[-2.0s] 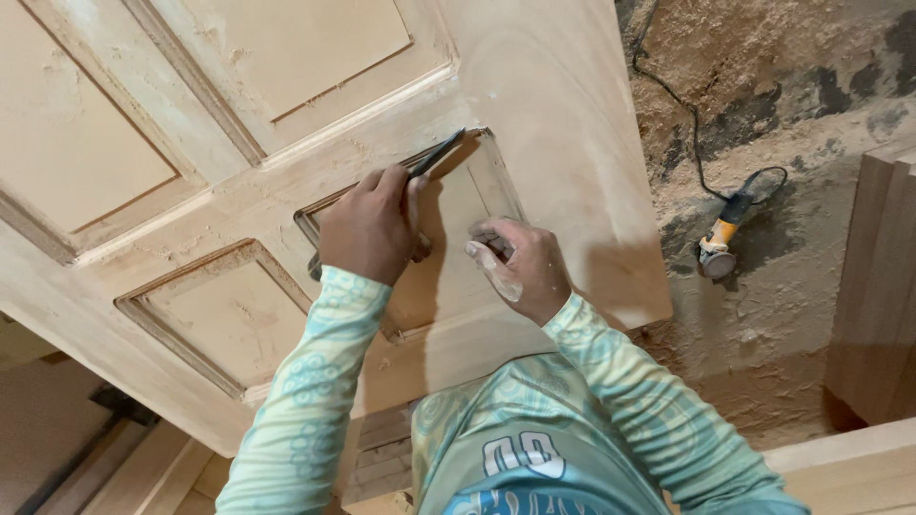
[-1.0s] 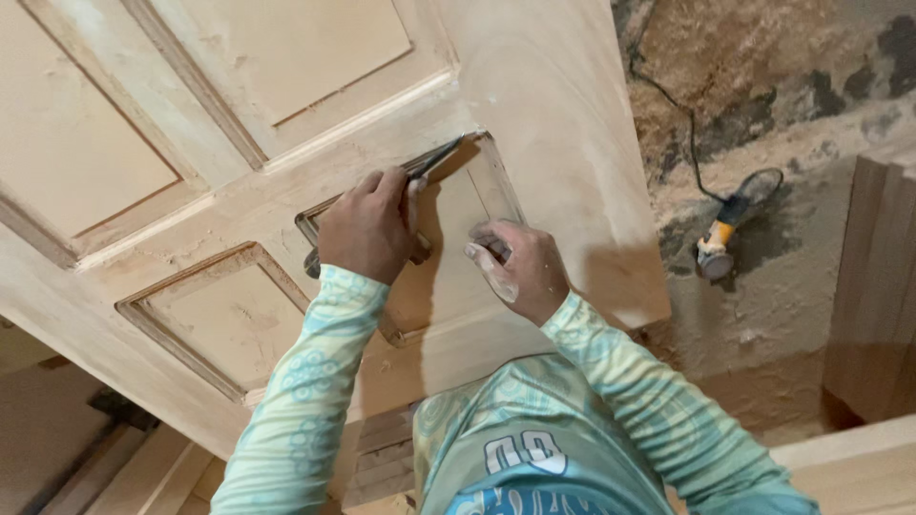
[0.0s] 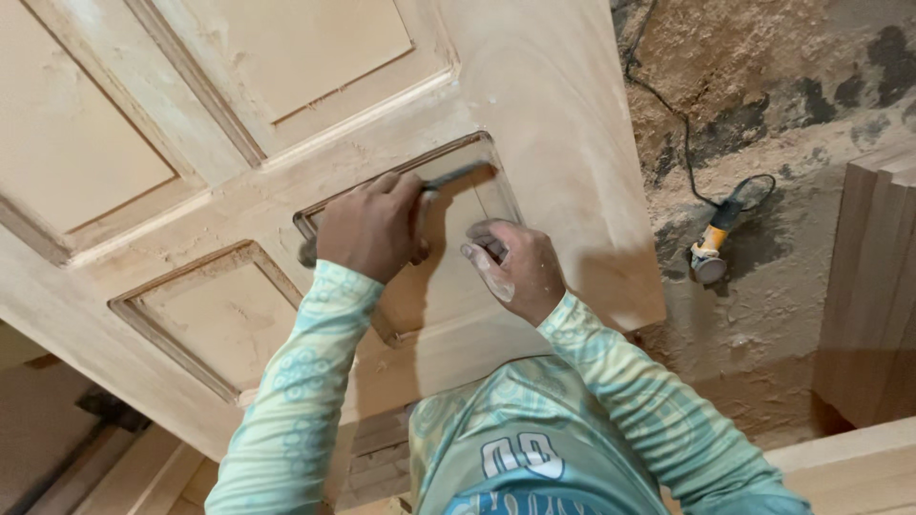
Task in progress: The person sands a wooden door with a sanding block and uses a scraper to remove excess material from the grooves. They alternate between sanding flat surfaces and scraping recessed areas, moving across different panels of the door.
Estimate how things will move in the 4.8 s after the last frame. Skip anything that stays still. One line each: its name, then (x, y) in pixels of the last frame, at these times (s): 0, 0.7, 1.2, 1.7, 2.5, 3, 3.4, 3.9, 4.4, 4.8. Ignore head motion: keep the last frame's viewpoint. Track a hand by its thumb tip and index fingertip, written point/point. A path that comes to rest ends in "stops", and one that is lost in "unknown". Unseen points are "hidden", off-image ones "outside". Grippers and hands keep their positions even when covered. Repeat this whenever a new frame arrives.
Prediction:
chisel with black and yellow handle: (404, 199) (404, 191) (405, 190) (403, 186) (410, 188) (390, 188) (248, 220) (255, 236) (256, 253) (256, 253)
small folded brown sandpaper: (490, 248) (491, 248) (490, 246) (486, 244) (487, 244) (484, 248) (372, 233) (502, 161) (506, 144) (507, 161)
left hand: (429, 188)/(410, 189) (426, 185)/(410, 190) (421, 186)/(406, 192) (422, 184)/(406, 186) (432, 179)/(413, 184) (401, 195)/(391, 192) (265, 211)/(235, 213) (283, 220)/(250, 216) (424, 177)/(389, 127) (411, 168)/(384, 119)
right hand: (468, 246)/(474, 230) (469, 247)/(475, 233) (467, 246)/(473, 234) (466, 244)/(472, 232) (467, 243)/(471, 233) (462, 243)/(470, 227) (394, 250)/(388, 222) (497, 163)/(533, 174) (508, 154)/(534, 177) (504, 145)/(528, 162)

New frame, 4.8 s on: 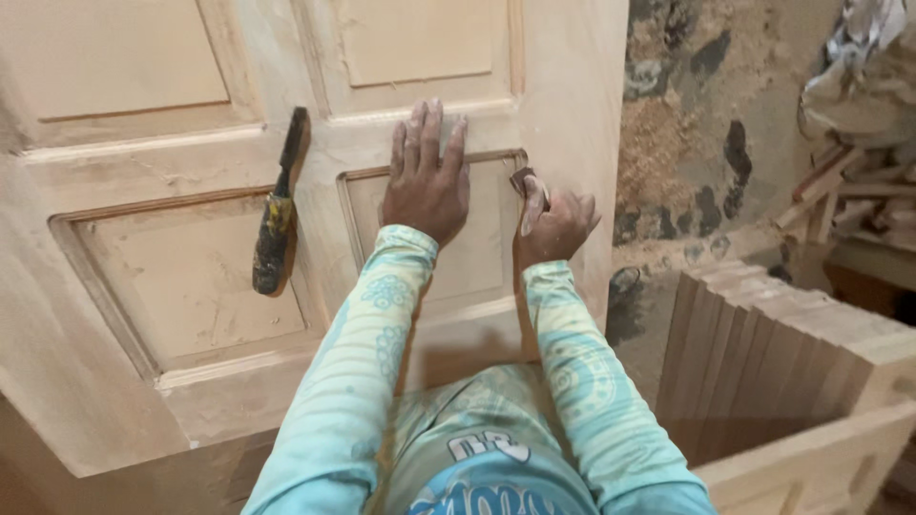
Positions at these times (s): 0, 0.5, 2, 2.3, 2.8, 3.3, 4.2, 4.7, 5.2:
small folded brown sandpaper: (525, 183) (532, 147) (518, 175) (520, 219) (529, 241) (529, 167) (524, 202) (524, 216) (535, 236)
right hand: (528, 169)/(540, 189) (542, 156)/(552, 177) (520, 193)/(534, 210) (524, 204)/(529, 219) (535, 245)/(544, 265) (525, 195)/(531, 207) (522, 209)/(527, 223) (522, 198)/(525, 207) (529, 219)/(538, 219)

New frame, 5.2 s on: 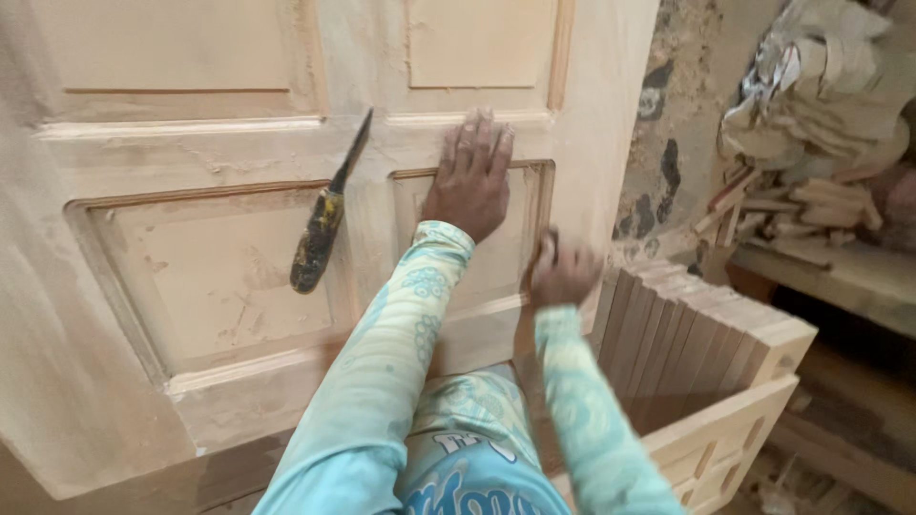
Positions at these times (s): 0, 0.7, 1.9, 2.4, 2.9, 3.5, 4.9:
chisel with black and yellow handle: (329, 202) (329, 202) (329, 202) (332, 206) (479, 342) (480, 334) (486, 328)
small folded brown sandpaper: (550, 237) (545, 255) (547, 318) (550, 322) (587, 293) stops
left hand: (497, 172)/(502, 124) (498, 173)/(505, 126) (471, 293)/(474, 266) (346, 240)/(311, 219) (474, 354)/(467, 325) (479, 346)/(462, 328) (481, 337)/(489, 317)
right hand: (545, 222)/(552, 222) (542, 228)/(553, 224) (542, 315)/(533, 306) (553, 320)/(548, 316) (594, 295)/(588, 289) stops

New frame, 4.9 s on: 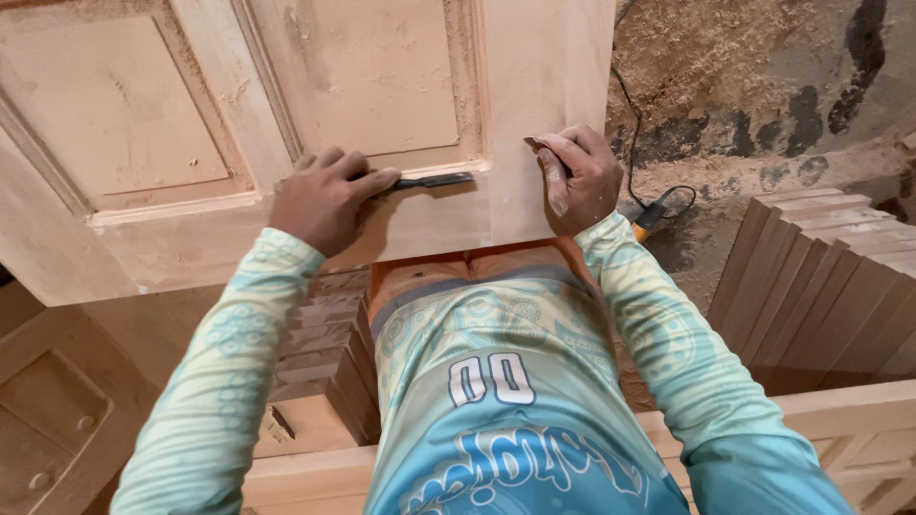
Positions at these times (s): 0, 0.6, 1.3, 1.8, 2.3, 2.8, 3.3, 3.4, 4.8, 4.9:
left hand: (383, 199)/(397, 175) (390, 201)/(401, 177) (385, 206)/(402, 182) (372, 199)/(393, 174) (390, 190)/(404, 170) (387, 188)/(405, 167) (389, 184)/(406, 165) stops

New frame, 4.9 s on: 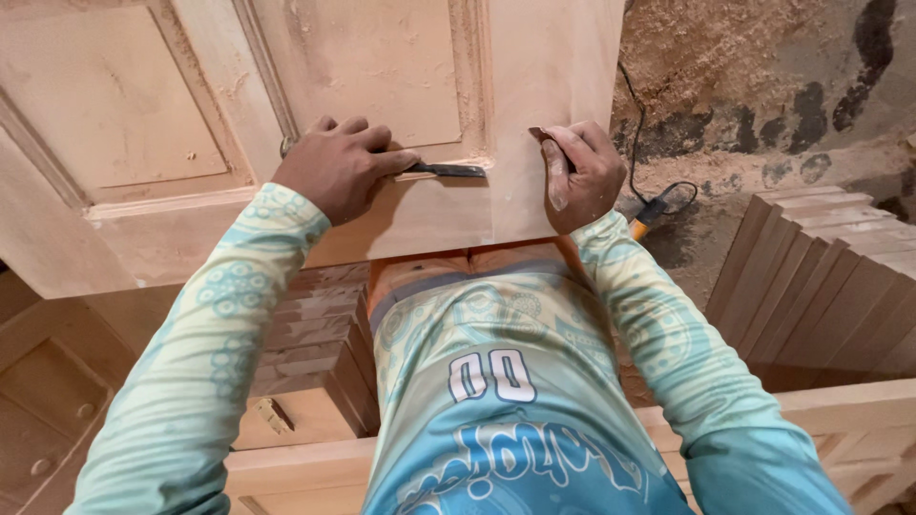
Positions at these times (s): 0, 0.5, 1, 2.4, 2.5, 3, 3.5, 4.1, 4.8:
chisel with black and yellow handle: (392, 164) (393, 160) (386, 167) (390, 169) (392, 172) (384, 164) (400, 179) (401, 190) (318, 231)
small folded brown sandpaper: (538, 134) (536, 130) (538, 133) (538, 133) (538, 133) (537, 133) (536, 135) (535, 133) (484, 165)
left hand: (389, 175)/(407, 157) (394, 175)/(409, 158) (394, 177)/(412, 159) (394, 179)/(414, 161) (394, 180)/(414, 162) (398, 178)/(413, 161) (405, 189)/(417, 170) (411, 201)/(415, 179) (335, 243)/(309, 215)
right hand: (548, 137)/(546, 128) (549, 136)/(546, 128) (547, 135)/(545, 127) (548, 136)/(547, 128) (548, 136)/(546, 129) (549, 138)/(546, 128) (545, 139)/(542, 129) (546, 141)/(541, 131) (478, 186)/(481, 177)

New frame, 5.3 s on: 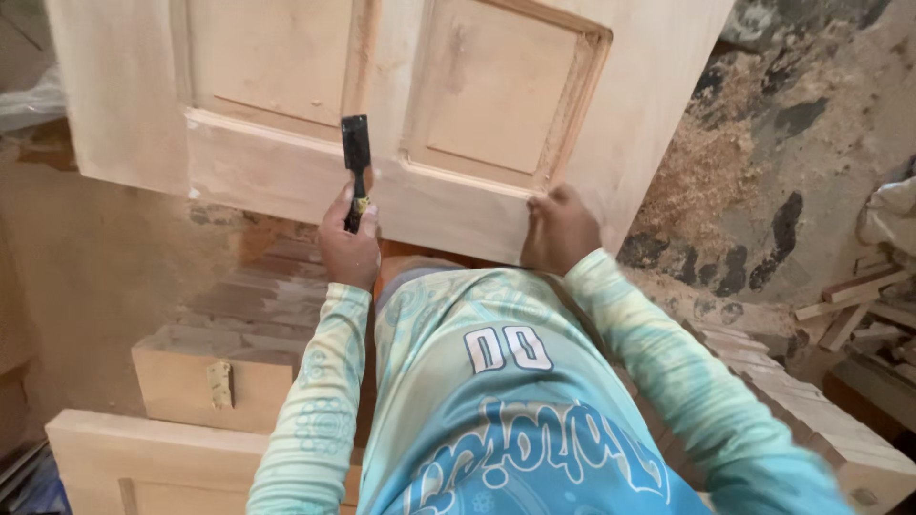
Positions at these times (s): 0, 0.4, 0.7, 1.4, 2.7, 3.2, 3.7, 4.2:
chisel with black and yellow handle: (359, 197) (318, 176) (311, 169) (335, 146) (352, 132) (341, 134) stops
small folded brown sandpaper: (535, 202) (402, 151) (434, 175) (534, 199) outside outside outside (603, 64)
left hand: (373, 207)/(360, 179) (332, 191)/(316, 163) (317, 188)/(306, 166) (331, 166)/(339, 139) (361, 148)/(350, 130) (357, 142)/(341, 130) (352, 140)/(336, 127) (347, 135)/(333, 125)
right hand: (540, 202)/(537, 197) (418, 173)/(411, 163) (430, 184)/(422, 171) (507, 195)/(507, 195) outside/(626, 7) outside outside (614, 62)/(620, 69)

